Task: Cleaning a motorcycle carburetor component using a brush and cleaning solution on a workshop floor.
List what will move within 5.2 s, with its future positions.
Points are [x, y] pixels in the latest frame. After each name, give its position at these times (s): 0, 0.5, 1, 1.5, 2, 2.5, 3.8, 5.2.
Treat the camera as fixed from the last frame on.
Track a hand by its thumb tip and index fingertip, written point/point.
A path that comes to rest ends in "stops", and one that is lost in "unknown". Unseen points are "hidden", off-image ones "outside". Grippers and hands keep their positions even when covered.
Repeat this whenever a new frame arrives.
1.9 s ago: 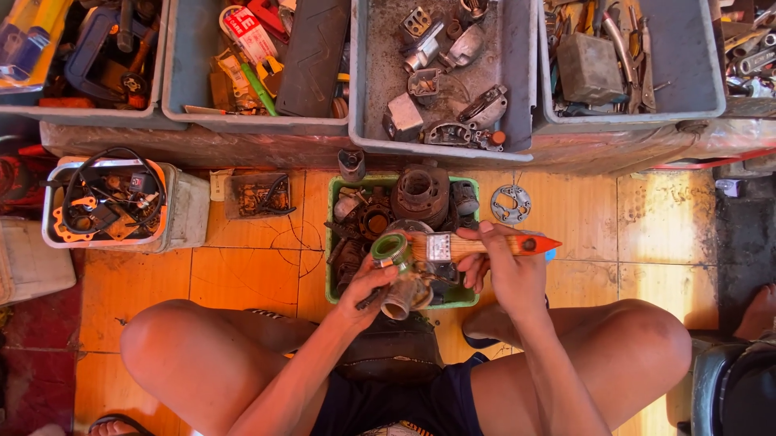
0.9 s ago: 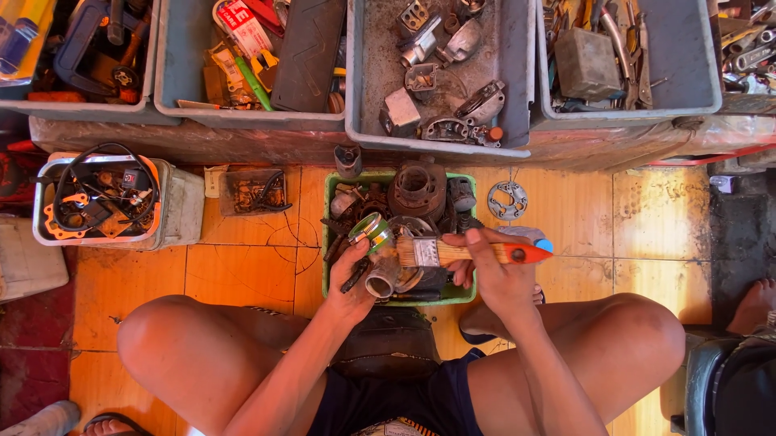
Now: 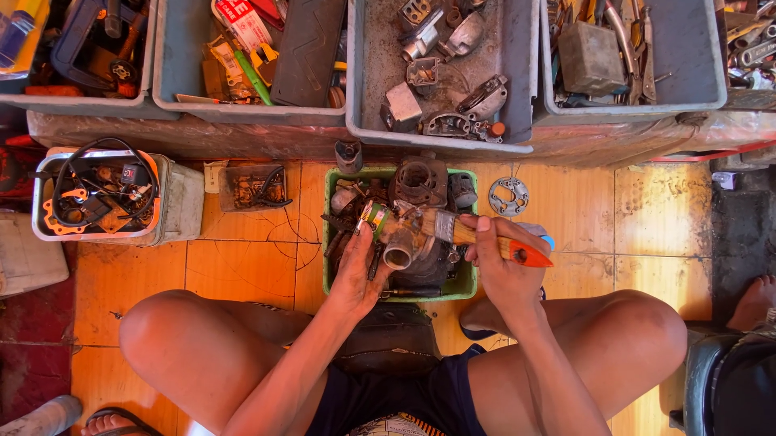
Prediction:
metal carburetor with green ring: [395, 234] [390, 245] [379, 238] [378, 236] [377, 230] [394, 240] [403, 270] [404, 270]
wooden paintbrush with red tip: [483, 240] [486, 247] [485, 247] [472, 247] [470, 245] [492, 238] [463, 256] [472, 245]
left hand: [371, 215]/[363, 218] [364, 237]/[386, 220] [373, 220]/[353, 240] [352, 235]/[395, 229] [355, 227]/[395, 216] [347, 234]/[375, 213] [395, 232]/[408, 234] [400, 236]/[402, 234]
right hand: [483, 215]/[462, 219] [492, 225]/[463, 232] [497, 225]/[468, 229] [478, 234]/[453, 232] [472, 231]/[450, 227] [515, 217]/[478, 220] [459, 234]/[440, 247] [476, 224]/[457, 236]

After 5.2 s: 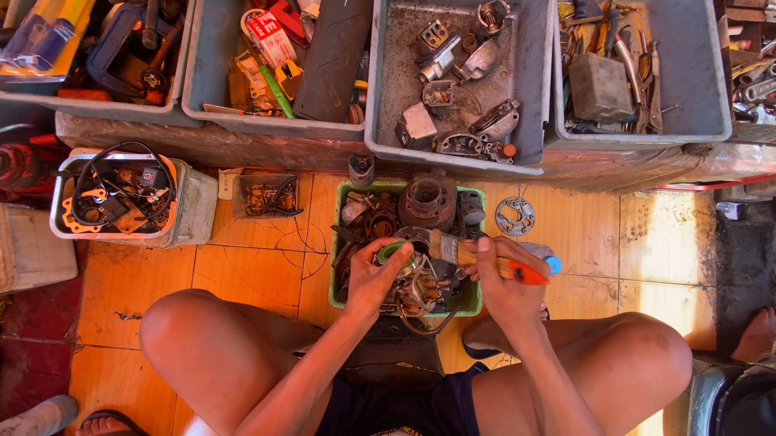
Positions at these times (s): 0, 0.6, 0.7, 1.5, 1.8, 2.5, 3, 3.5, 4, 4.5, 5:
metal carburetor with green ring: [411, 280] [413, 288] [414, 297] [406, 278] [407, 279] [405, 287] stops
wooden paintbrush with red tip: [480, 257] [480, 259] [461, 269] [492, 258] [477, 276] [479, 277] [481, 276] [482, 283] [482, 279] [477, 276] [477, 273]
left hand: [408, 246]/[409, 244] [398, 237]/[414, 247] [397, 237]/[416, 246] [401, 253]/[394, 242] [403, 259]/[391, 247] [404, 265]/[401, 248] [401, 264]/[399, 249] [400, 264]/[399, 251] stops
right hand: [484, 236]/[465, 247] [476, 241]/[455, 254] [460, 247]/[444, 258] [489, 235]/[469, 247] [472, 256]/[459, 274] [472, 259]/[461, 278] [477, 255]/[463, 276] [475, 258]/[465, 279] [482, 256]/[468, 275] [474, 252]/[460, 270] [476, 247]/[460, 266]

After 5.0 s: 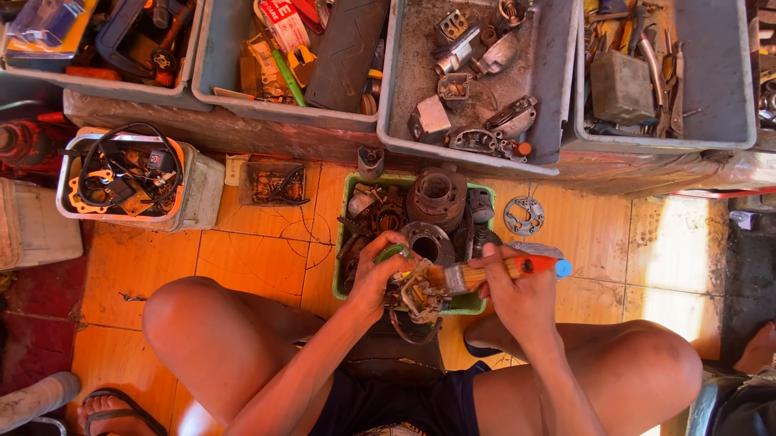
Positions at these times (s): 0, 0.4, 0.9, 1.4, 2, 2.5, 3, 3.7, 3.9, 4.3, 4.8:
metal carburetor with green ring: [415, 285] [413, 284] [416, 290] [415, 291] [413, 269] [414, 262] [411, 263] [413, 255] stops
wooden paintbrush with red tip: [487, 271] [488, 267] [488, 264] [484, 268] [493, 262] [523, 262] [466, 271] [446, 284] [448, 280] [449, 287] [442, 292]
left hand: [412, 259]/[408, 250] [412, 257]/[411, 246] [416, 262]/[413, 254] [416, 261]/[410, 255] [408, 232]/[408, 242] [406, 226]/[406, 238] [410, 234]/[400, 237] [397, 233]/[396, 236] [394, 233]/[393, 235] [396, 231]/[396, 233] [394, 231]/[399, 233]
right hand: [488, 245]/[471, 263] [487, 244]/[465, 259] [489, 241]/[469, 257] [489, 240]/[470, 259] [498, 241]/[474, 250] [554, 260]/[519, 252] [463, 252]/[450, 265] [431, 273]/[436, 290] [439, 268]/[434, 275] [429, 275]/[434, 294] [426, 280]/[434, 294]

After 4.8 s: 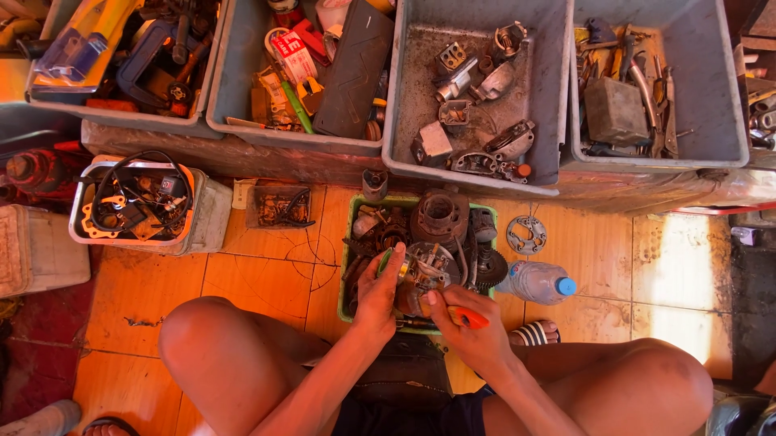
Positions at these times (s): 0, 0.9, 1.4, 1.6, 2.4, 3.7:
metal carburetor with green ring: [421, 275] [418, 267] [410, 261] stops
wooden paintbrush with red tip: [446, 310] [468, 304] [479, 300] [474, 291] [495, 269] [509, 263]
left hand: [398, 251]/[403, 252] [389, 245]/[395, 247] [380, 240]/[385, 236] [382, 243]/[386, 238] [382, 248]/[386, 247] [401, 249]/[396, 245]
right hand: [431, 299]/[438, 312] [454, 292]/[450, 294] [466, 286]/[459, 288] [466, 279]/[458, 280] [492, 264]/[479, 257] [523, 264]/[497, 251]

